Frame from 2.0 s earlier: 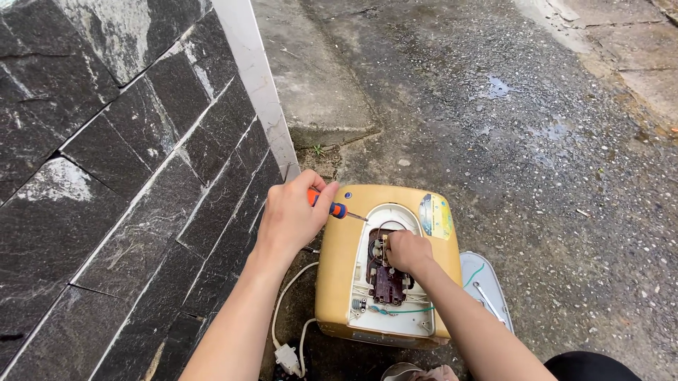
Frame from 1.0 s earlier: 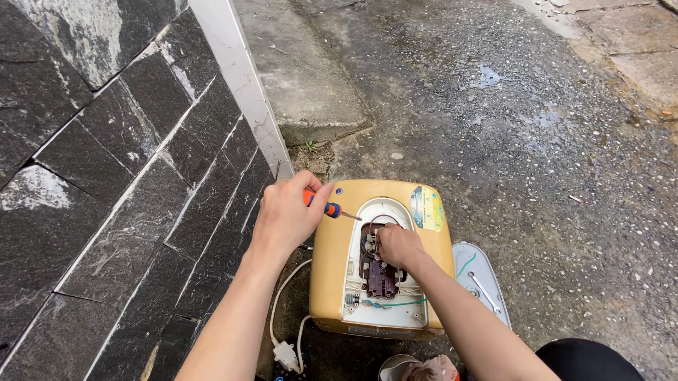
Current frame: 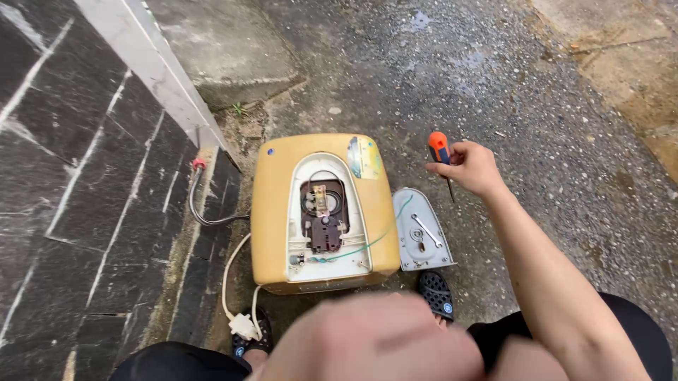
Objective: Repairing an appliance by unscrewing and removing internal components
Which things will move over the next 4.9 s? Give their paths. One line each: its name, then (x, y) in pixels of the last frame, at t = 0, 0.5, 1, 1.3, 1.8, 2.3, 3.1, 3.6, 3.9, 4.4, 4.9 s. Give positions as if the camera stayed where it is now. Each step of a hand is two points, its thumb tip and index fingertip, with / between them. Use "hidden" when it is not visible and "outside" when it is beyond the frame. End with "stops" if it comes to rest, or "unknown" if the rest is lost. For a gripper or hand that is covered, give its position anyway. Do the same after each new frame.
orange and blue screwdriver: (442, 159) (434, 225) (416, 239) (407, 243) stops
small metal wrench: (426, 230) (426, 230) (426, 230) (426, 230) (426, 230) (426, 230) (426, 230) (426, 230) (415, 229) (408, 227) (432, 123)
right hand: (429, 170)/(448, 167) (429, 228)/(427, 219) (426, 249)/(413, 229) (418, 251)/(409, 221) (387, 183)/(383, 167) (371, 241)/(366, 202) (397, 256)/(370, 199) (405, 195)/(404, 195) (426, 241)/(425, 241) (416, 235)/(415, 233) (425, 136)/(428, 132)

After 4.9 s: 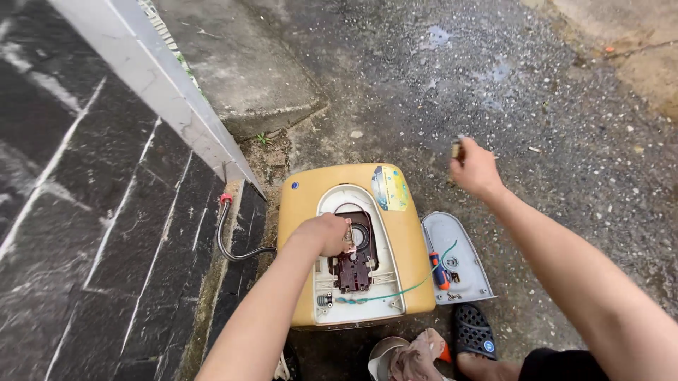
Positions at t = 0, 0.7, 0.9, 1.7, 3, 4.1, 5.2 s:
small metal wrench: (458, 155) (334, 209) (342, 219) (343, 228) hidden hidden hidden
left hand: (347, 244)/(339, 236) (334, 216)/(334, 215) (332, 222)/(334, 219) (331, 227)/(330, 228) (334, 222)/(338, 228) (338, 222)/(342, 227) (347, 223)/(348, 223)
right hand: (451, 167)/(453, 163) (343, 221)/(344, 219) (343, 225)/(344, 224) (339, 241)/(345, 242) (345, 232)/(352, 235) (347, 232)/(360, 233) (352, 234)/(360, 229)

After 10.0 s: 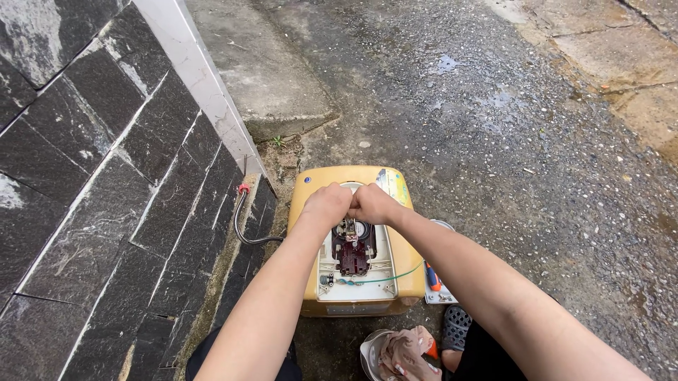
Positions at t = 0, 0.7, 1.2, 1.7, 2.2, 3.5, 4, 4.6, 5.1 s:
left hand: (343, 202)/(342, 204) (358, 210)/(355, 208) (348, 205)/(347, 209) (349, 211)/(347, 212) (358, 215)/(353, 206) (354, 205)/(351, 202) (349, 210)/(347, 212) (346, 208)/(345, 211) (354, 210)/(349, 209)

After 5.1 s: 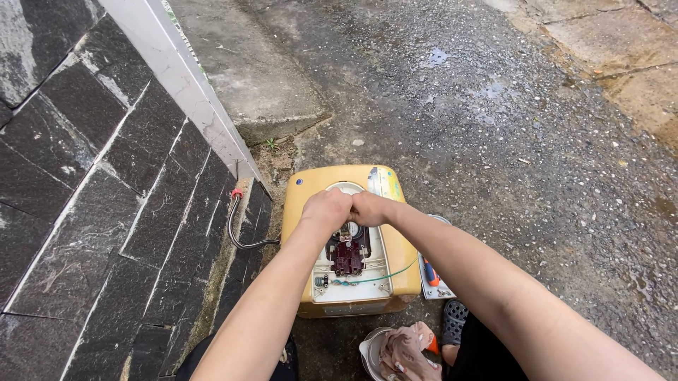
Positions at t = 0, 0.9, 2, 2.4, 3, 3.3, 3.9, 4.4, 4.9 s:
left hand: (346, 211)/(342, 209) (338, 212)/(337, 215) (345, 212)/(341, 212) (344, 212)/(340, 211) (337, 228)/(341, 211) (341, 226)/(341, 211) (354, 208)/(347, 204) (348, 211)/(342, 210) (342, 213)/(341, 211)

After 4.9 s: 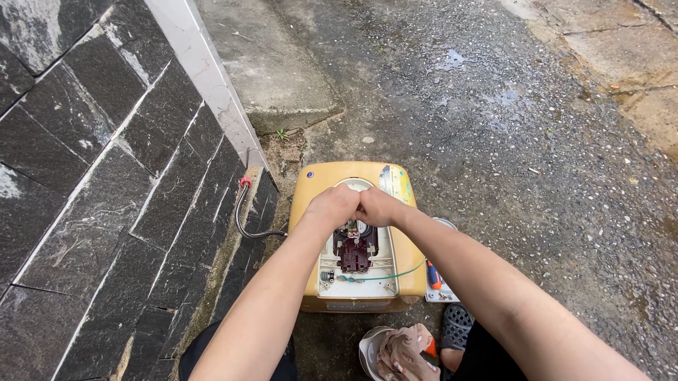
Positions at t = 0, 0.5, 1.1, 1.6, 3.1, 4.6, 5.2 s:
right hand: (352, 216)/(363, 215) (358, 207)/(360, 204) (354, 214)/(355, 210) (354, 212)/(356, 210) (360, 211)/(362, 211) (355, 217)/(363, 212) (353, 230)/(357, 230)

